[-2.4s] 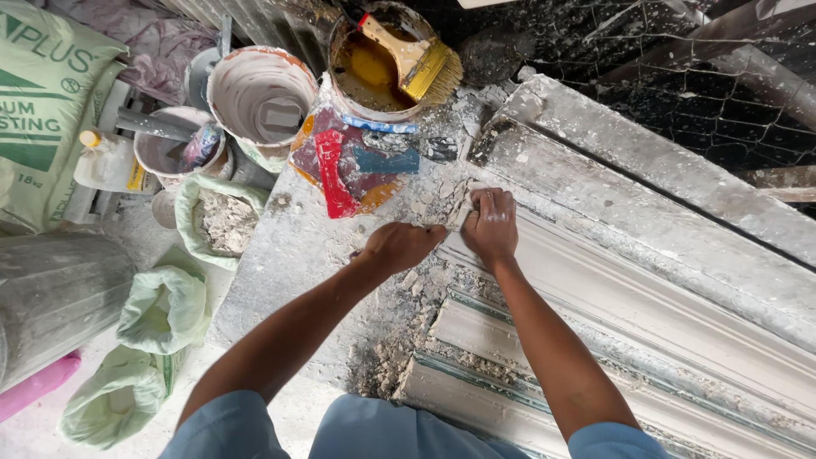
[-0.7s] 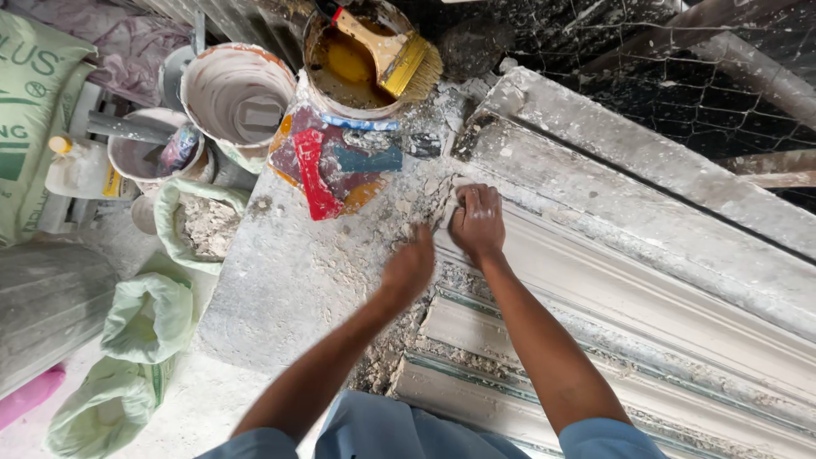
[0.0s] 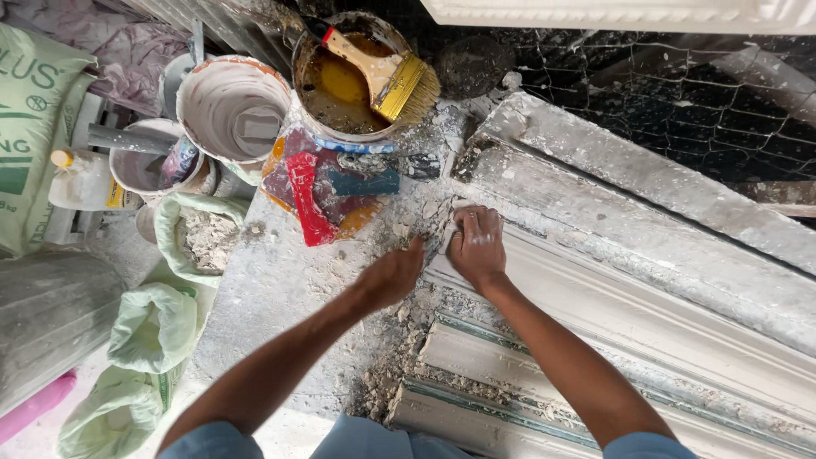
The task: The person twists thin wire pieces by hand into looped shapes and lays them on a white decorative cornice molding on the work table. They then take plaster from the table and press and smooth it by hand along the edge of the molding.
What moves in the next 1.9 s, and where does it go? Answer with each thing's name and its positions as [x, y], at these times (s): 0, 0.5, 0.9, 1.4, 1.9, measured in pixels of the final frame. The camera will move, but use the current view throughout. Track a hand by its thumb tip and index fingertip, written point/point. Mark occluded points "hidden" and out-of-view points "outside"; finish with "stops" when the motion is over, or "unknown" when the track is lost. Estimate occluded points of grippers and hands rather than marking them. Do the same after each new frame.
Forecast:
small metal scraper: [430, 242] [425, 239] [423, 243] [431, 242] [388, 233]
left hand: [422, 257]/[419, 250] [419, 259]/[412, 248] [408, 255]/[403, 250] [418, 263]/[412, 248] [405, 249]/[398, 246]

